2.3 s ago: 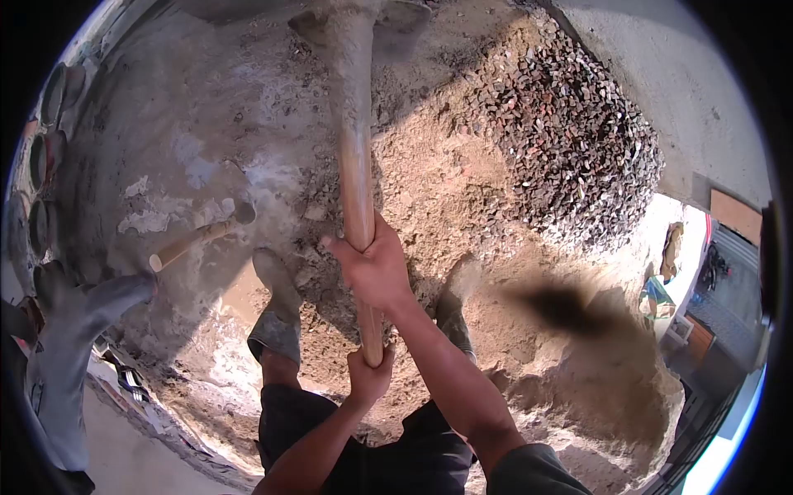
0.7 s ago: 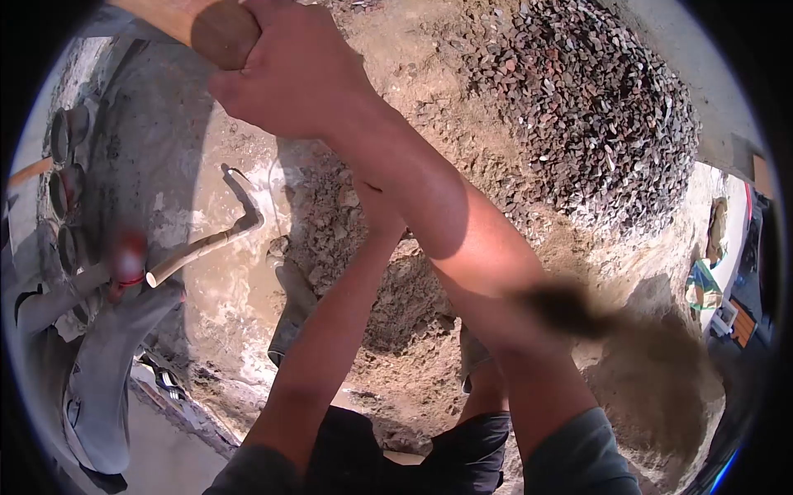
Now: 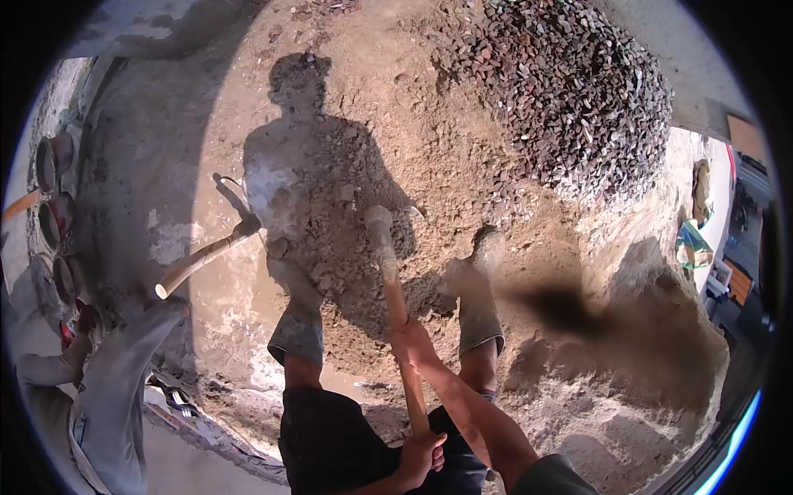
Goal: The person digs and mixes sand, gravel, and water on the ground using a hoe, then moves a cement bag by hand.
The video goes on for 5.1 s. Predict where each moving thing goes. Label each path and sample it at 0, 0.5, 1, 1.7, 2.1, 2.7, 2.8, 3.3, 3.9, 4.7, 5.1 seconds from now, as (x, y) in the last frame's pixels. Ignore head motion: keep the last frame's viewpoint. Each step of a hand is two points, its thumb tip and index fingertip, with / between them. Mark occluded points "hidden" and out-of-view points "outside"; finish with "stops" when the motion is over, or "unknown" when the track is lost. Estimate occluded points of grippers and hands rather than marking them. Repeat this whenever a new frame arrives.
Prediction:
long wooden-handled hoe: (395, 297) (188, 109) (405, 250) (359, 102) (444, 256) (364, 158) (477, 177) (413, 304) (367, 123) (425, 73) (394, 197)
left hand: (446, 433)/(434, 443) (428, 219)/(432, 215) (430, 388)/(419, 397) (478, 238)/(475, 241) (449, 398)/(438, 403) (500, 272)/(500, 275) (539, 302)/(539, 306) (431, 452)/(421, 455) (397, 260)/(391, 272) (399, 232)/(396, 233) (405, 341)/(399, 344)
right hand: (386, 331)/(392, 329) (282, 160)/(287, 130) (392, 274)/(407, 268) (385, 149)/(388, 125) (428, 287)/(438, 284) (440, 221)/(436, 198) (490, 223)/(487, 212) (399, 338)/(404, 332) (354, 148)/(362, 151) (378, 97)/(381, 97) (381, 215)/(386, 221)

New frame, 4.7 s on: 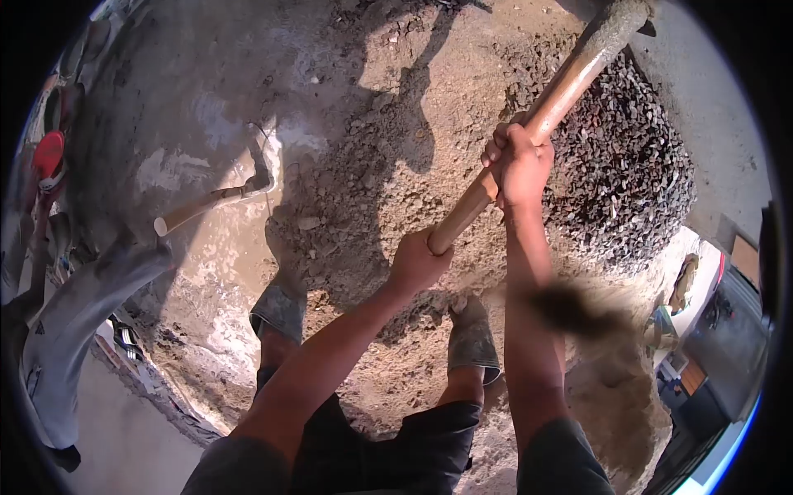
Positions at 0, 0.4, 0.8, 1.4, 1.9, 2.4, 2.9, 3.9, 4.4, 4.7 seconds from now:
long wooden-handled hoe: (545, 121) (450, 211) (453, 297) (417, 209) (481, 259) (405, 168) (445, 277) (495, 216) (415, 269) (431, 249)
left hand: (450, 248)/(444, 247) (419, 351)/(409, 352) (411, 445)/(400, 436) (392, 345)/(382, 346) (434, 417)/(423, 406) (384, 302)/(377, 300) (406, 422)/(396, 415) (387, 325)/(382, 314) (396, 389)/(389, 383) (365, 364)/(356, 364)
right hand: (507, 125)/(509, 126) (427, 222)/(431, 230) (420, 335)/(426, 333) (397, 229)/(397, 235) (441, 309)/(446, 304) (385, 181)/(384, 187) (402, 343)/(404, 338) (421, 249)/(428, 250) (394, 293)/(396, 293) (372, 297)/(375, 299)

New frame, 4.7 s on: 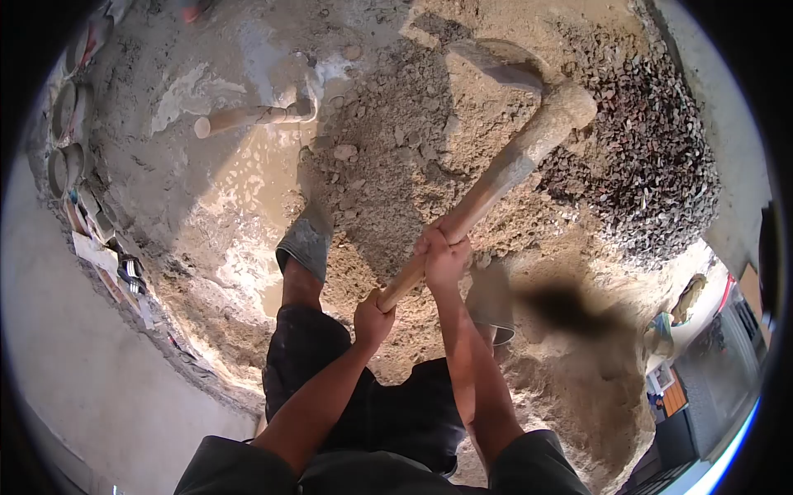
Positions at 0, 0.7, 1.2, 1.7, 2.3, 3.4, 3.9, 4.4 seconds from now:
long wooden-handled hoe: (486, 192) (740, 179) (528, 54) (496, 97) (628, 104) (439, 205) (583, 43) (501, 222)
left hand: (395, 302)/(385, 302) (554, 124)/(554, 108) (476, 172)/(473, 168) (464, 242)/(451, 251) (490, 198)/(483, 185) (434, 367)/(425, 372) (600, 181)/(597, 186) (469, 357)/(462, 361)
right hand: (427, 226)/(429, 229) (732, 132)/(730, 132) (506, 75)/(503, 80) (477, 111)/(475, 117) (560, 104)/(568, 101) (428, 246)/(437, 244) (588, 74)/(586, 65) (484, 246)/(484, 249)

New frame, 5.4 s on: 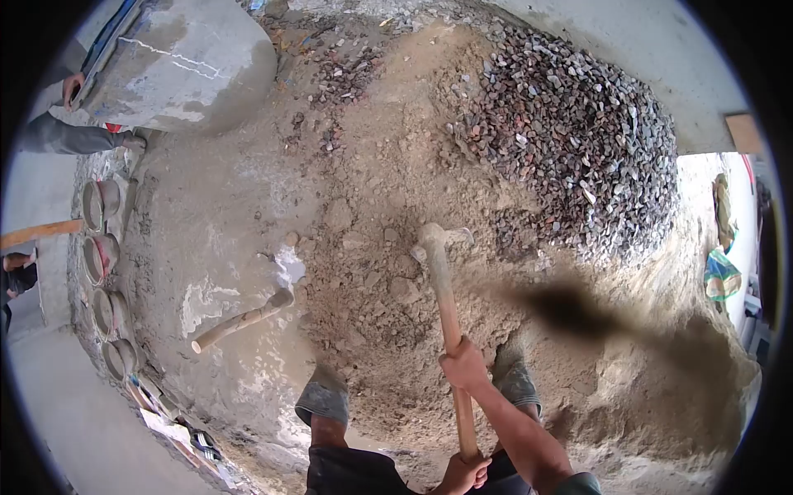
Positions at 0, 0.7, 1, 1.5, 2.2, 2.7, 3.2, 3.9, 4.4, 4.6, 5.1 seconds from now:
long wooden-handled hoe: (449, 322) (470, 222) (429, 349) (453, 195) (316, 282) (494, 289) (349, 276) (488, 368) (483, 238) (467, 298) (425, 402)
left hand: (490, 460)/(480, 462) (555, 341)/(556, 332) (470, 481)/(462, 482) (552, 299)/(539, 288) (511, 298)/(500, 306) (520, 431)/(512, 433) (529, 313)/(521, 312) outside (486, 350)/(480, 349) (449, 410)/(446, 409) (318, 480)/(317, 470)
right hand: (446, 356)/(459, 347) (481, 249)/(490, 239) (427, 386)/(438, 377) (476, 229)/(474, 216) (412, 303)/(406, 278) (490, 318)/(498, 312) (445, 303)/(437, 275) (475, 417)/(479, 407) (476, 222)/(481, 225) (463, 281)/(462, 286) (386, 407)/(392, 408)

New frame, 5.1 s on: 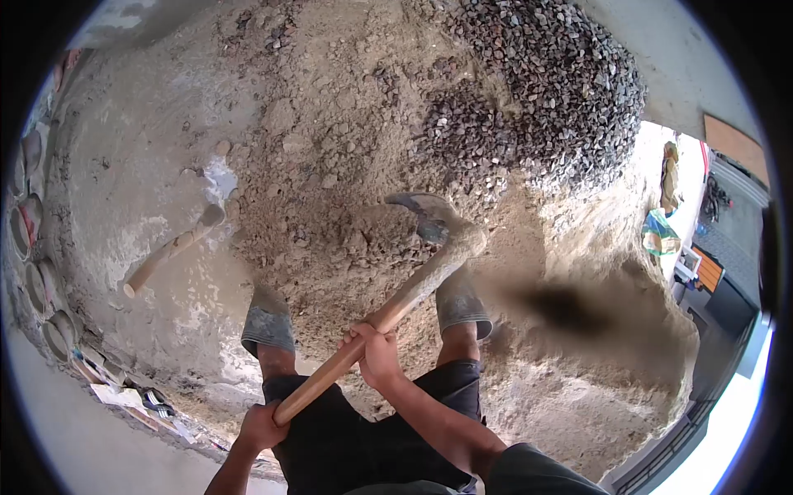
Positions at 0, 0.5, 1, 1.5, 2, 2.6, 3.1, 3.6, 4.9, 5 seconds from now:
long wooden-handled hoe: (390, 314) (480, 182) (415, 257) (483, 225) (414, 281) (389, 356) (340, 311) (350, 353) (280, 459) (276, 461)
left hand: (288, 421)/(284, 409) (394, 251)/(387, 242) (353, 394)/(343, 385) (388, 280)/(385, 271) (320, 393)/(310, 384) (281, 389)/(274, 373) (264, 395)/(257, 383) (280, 429)/(273, 418) outside outside
right hand: (354, 324)/(360, 324) (474, 168)/(472, 170) (394, 264)/(395, 268) (488, 212)/(486, 212) (399, 275)/(401, 278) (433, 317)/(435, 319) (338, 294)/(335, 299) (332, 342)/(332, 347) (258, 470)/(259, 472) (256, 472)/(257, 474)

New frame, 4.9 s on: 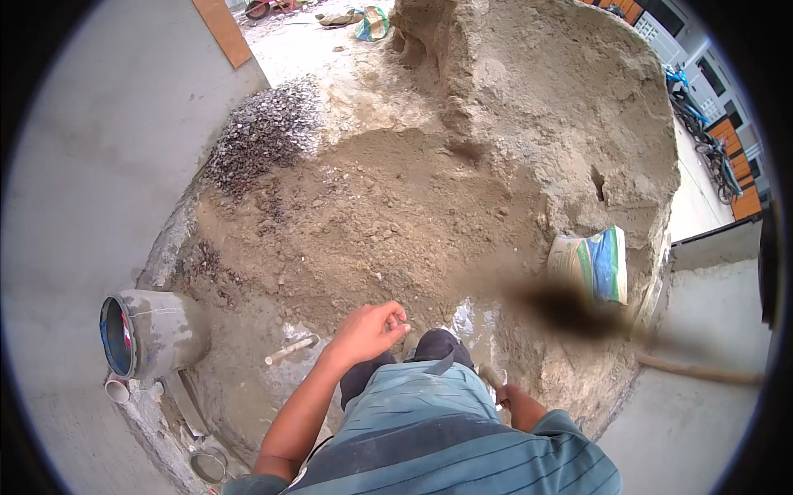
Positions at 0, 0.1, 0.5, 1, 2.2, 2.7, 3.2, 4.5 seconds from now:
left hand: (407, 330)/(400, 322) (436, 344)/(431, 332) (571, 405)/(575, 390) (585, 393)/(583, 383) (333, 355)/(333, 355) (348, 371)/(345, 373) (346, 388)/(346, 390) (346, 396)/(345, 397)
right hand: (493, 408)/(498, 409) (497, 411)/(500, 413) (485, 356)/(488, 359) (491, 349)/(493, 351) (480, 398)/(481, 399) (487, 389)/(489, 391) (485, 388)/(489, 390) (485, 383)/(488, 385)

